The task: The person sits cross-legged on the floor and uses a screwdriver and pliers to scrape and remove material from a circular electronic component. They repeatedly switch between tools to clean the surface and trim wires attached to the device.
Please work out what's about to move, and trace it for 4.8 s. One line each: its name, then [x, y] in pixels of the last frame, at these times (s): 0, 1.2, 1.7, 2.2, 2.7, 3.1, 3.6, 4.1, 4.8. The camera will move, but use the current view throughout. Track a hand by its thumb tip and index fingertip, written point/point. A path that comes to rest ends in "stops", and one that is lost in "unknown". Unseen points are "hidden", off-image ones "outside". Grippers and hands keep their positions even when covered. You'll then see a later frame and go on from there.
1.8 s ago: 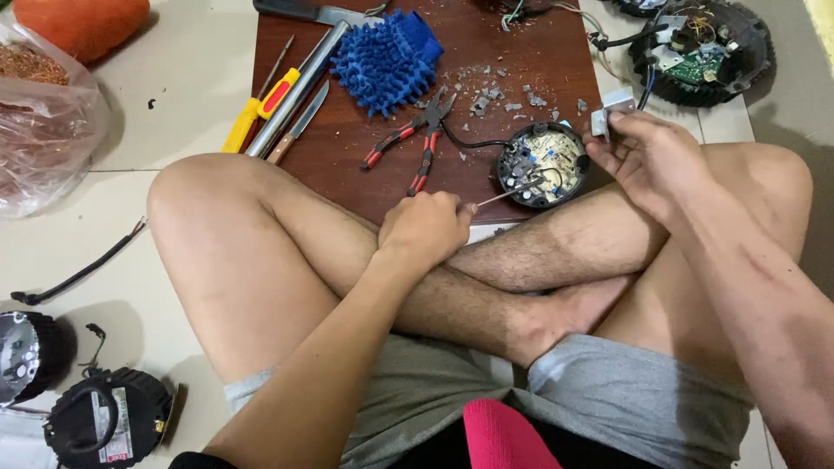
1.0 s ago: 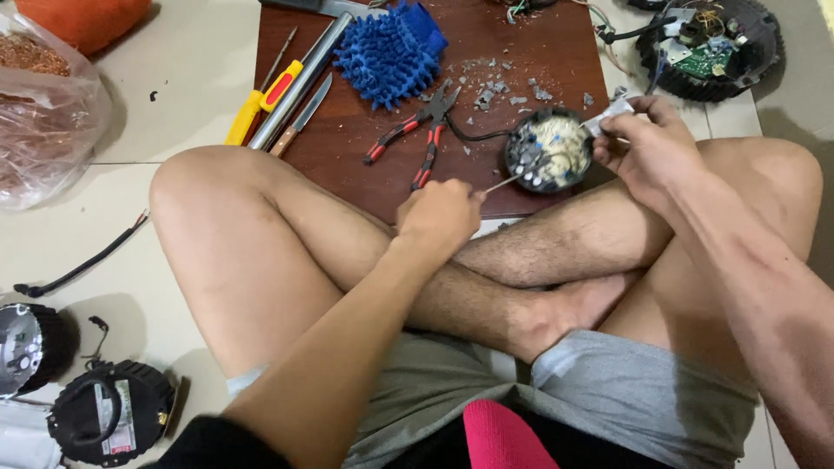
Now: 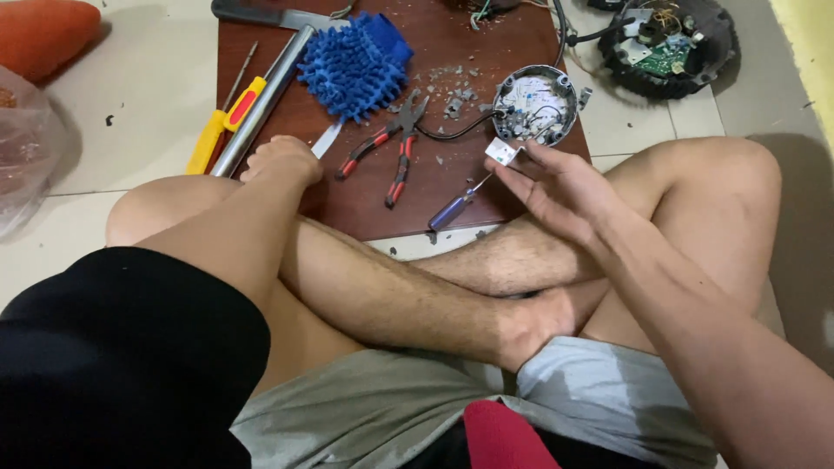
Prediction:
small wooden-handled knife: [317, 150] [495, 157] [507, 167] [489, 156] [501, 172] [487, 151] [490, 158] [494, 166] [500, 161]
left hand: [298, 151]/[278, 155] [486, 166]/[486, 153] [496, 173]/[488, 153] [473, 160]/[488, 162] [491, 174]/[489, 150] [481, 164]/[486, 156] [476, 171]/[473, 175] [487, 171]/[483, 167] [488, 172]/[486, 174]
right hand: [530, 139]/[510, 145] [531, 144]/[515, 153] [532, 147]/[522, 150] [534, 147]/[518, 152] [539, 139]/[522, 146] [538, 138]/[525, 151] [540, 134]/[526, 148] [549, 130]/[537, 145] [539, 126]/[527, 142]

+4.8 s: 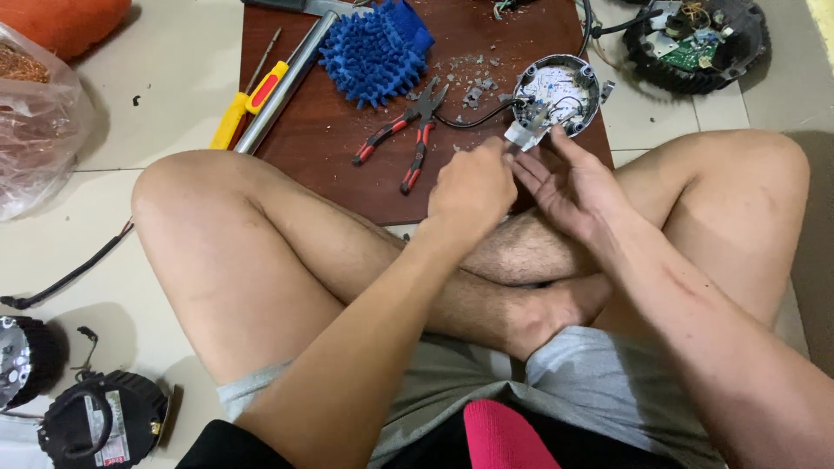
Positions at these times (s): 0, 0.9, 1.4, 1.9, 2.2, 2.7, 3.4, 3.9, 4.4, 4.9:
round black housing with cream-coated circuit board: [558, 96] [558, 96] [558, 96] [558, 96] [558, 96] [558, 96] [542, 126] [534, 146] [531, 158] [528, 170]
purple-handled screwdriver: hidden hidden [489, 178] [489, 178] [489, 178] [489, 178] [472, 196] [464, 201] [447, 212] [464, 225]
small wooden-handled knife: [517, 146] [513, 156] [492, 152] [497, 161] [443, 177] [388, 157] [347, 148] stops
small silver metal plate: [521, 135] [526, 128] [519, 141] [513, 152] [520, 149] hidden hidden hidden hidden hidden
left hand: [504, 160]/[502, 163] [504, 171]/[507, 169] [481, 167]/[472, 173] [488, 178]/[484, 183] [452, 164]/[458, 169] [412, 175]/[389, 161] [473, 213]/[463, 203] [458, 210]/[471, 197] [445, 223]/[459, 216] [467, 207]/[466, 200]
right hand: [558, 115]/[545, 132] [569, 113]/[539, 128] [532, 148]/[554, 126] [519, 162]/[546, 136] [544, 146]/[550, 147] [605, 71]/[619, 71] [562, 127]/[568, 107] [548, 142]/[542, 106] [530, 102]/[537, 112] [508, 118]/[518, 129]

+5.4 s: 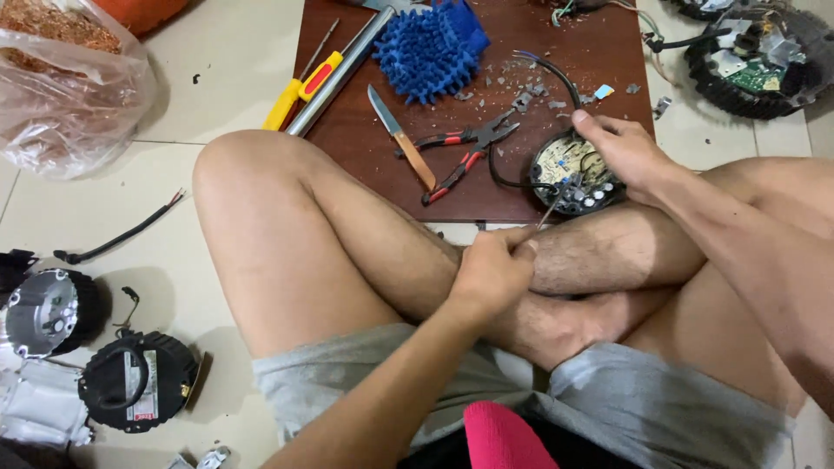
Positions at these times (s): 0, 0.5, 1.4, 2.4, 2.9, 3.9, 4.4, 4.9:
round black housing with cream-coated circuit board: [575, 175] [572, 173] [574, 170] [570, 172] [576, 171] [597, 172] [597, 166] [597, 164]
purple-handled screwdriver: [538, 228] [535, 206] [546, 225] [532, 218] hidden hidden [561, 209] [565, 224]
left hand: [527, 249]/[537, 232] [516, 216]/[526, 214] [530, 253]/[543, 233] [495, 244]/[503, 249] [573, 217]/[571, 224] [564, 208]/[552, 210] [538, 236]/[542, 227] [551, 242]/[561, 231]
right hand: [569, 117]/[583, 128] [565, 119]/[571, 135] [571, 110]/[577, 125] [569, 112]/[582, 131] [572, 118]/[586, 134] [589, 119]/[601, 135] [594, 112]/[617, 128] [582, 106]/[611, 118]

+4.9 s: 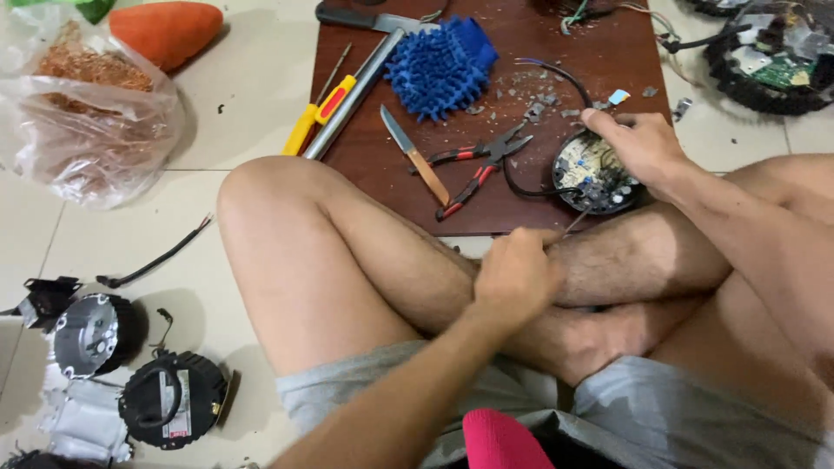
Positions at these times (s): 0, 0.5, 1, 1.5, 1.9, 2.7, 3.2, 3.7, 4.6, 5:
round black housing with cream-coated circuit board: [597, 172] [593, 164] [602, 164] [598, 165] [595, 161] [590, 159] [596, 149] [588, 154] [578, 157] [596, 158]
purple-handled screwdriver: [562, 234] [539, 216] [462, 153] [456, 155] [454, 148] [417, 148] stops
small wooden-handled knife: [414, 155] [414, 155] [414, 155] [398, 142] [379, 143] stops
red and black pliers: [480, 162] [480, 162] [480, 162] [480, 162] [480, 162] [495, 145] [507, 149] [537, 173] [549, 206] [543, 206]
left hand: [552, 252]/[563, 240] [531, 226]/[538, 218] [458, 177]/[462, 161] [452, 171]/[439, 162] [457, 176]/[439, 149] [470, 185]/[449, 148] [472, 171]/[464, 149] [502, 196]/[493, 171] [576, 225]/[539, 227] [544, 216]/[540, 216]
right hand: [578, 115]/[612, 124] [597, 110]/[626, 134] [610, 165]/[634, 123] [608, 174]/[635, 133] [591, 176]/[627, 130] [612, 157]/[628, 122] [619, 134]/[637, 124] [622, 144]/[637, 128] [615, 142]/[624, 144] [607, 147]/[622, 112]

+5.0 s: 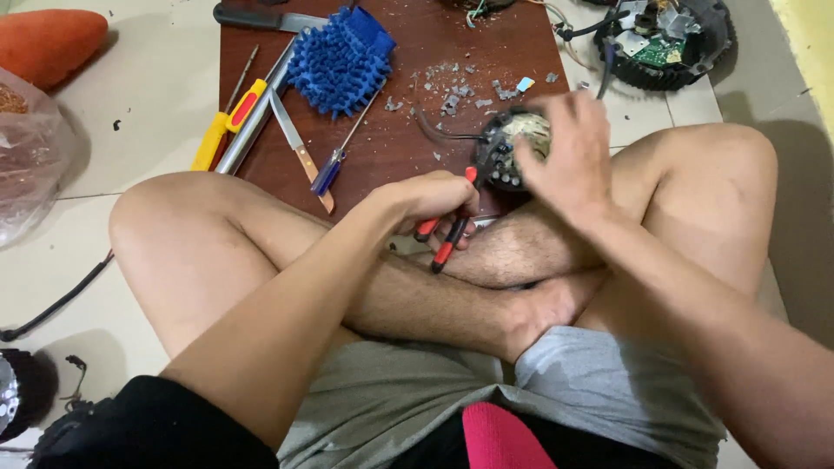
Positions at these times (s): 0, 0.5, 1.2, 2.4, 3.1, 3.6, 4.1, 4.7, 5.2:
round black housing with cream-coated circuit board: [516, 150] [517, 153] [512, 154] [512, 160] [514, 156] [507, 156] [507, 164] [514, 160] [512, 159]
purple-handled screwdriver: [341, 150] [341, 150] [341, 150] [453, 213] [460, 212] [465, 208] [469, 224] [461, 220] [455, 218]
red and black pliers: [464, 202] [440, 200] [407, 180] [363, 181] stops
left hand: [473, 210]/[471, 210] [449, 209]/[458, 226] [409, 185]/[390, 185] [429, 217]/[445, 219] [446, 237]/[452, 233] [454, 242]/[450, 241] [466, 264]/[465, 235] [456, 225]/[466, 228] [450, 236]/[458, 221]
right hand: [523, 139]/[532, 104] [575, 104]/[558, 111] [532, 147]/[550, 127] [499, 153]/[520, 122] [516, 108]/[528, 121] [511, 106]/[521, 127] [502, 111]/[514, 126] [511, 110]/[533, 113] [511, 111]/[537, 115]

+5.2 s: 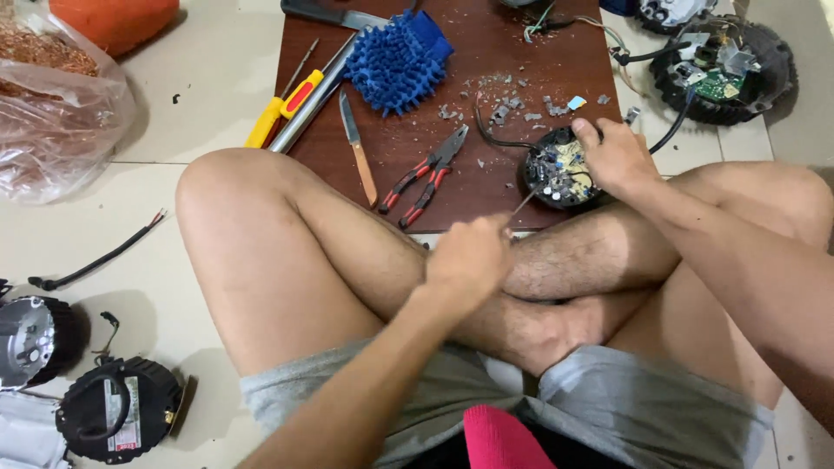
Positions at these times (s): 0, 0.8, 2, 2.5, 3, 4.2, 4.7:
round black housing with cream-coated circuit board: [564, 168] [583, 165] [564, 175] [569, 167] [562, 172] [560, 179] [558, 183]
purple-handled screwdriver: [509, 218] hidden hidden [526, 232] hidden [527, 236] hidden
left hand: [503, 236]/[509, 223] [446, 171]/[449, 178] [521, 210]/[516, 211] [506, 271]/[516, 247] [550, 247]/[550, 253] [522, 258]/[525, 264] [516, 235]/[519, 238]
right hand: [571, 121]/[593, 127] [496, 178]/[494, 173] [572, 132]/[577, 137] [582, 120]/[588, 135] [574, 124]/[579, 143] [573, 134]/[579, 151] [568, 136]/[573, 155]

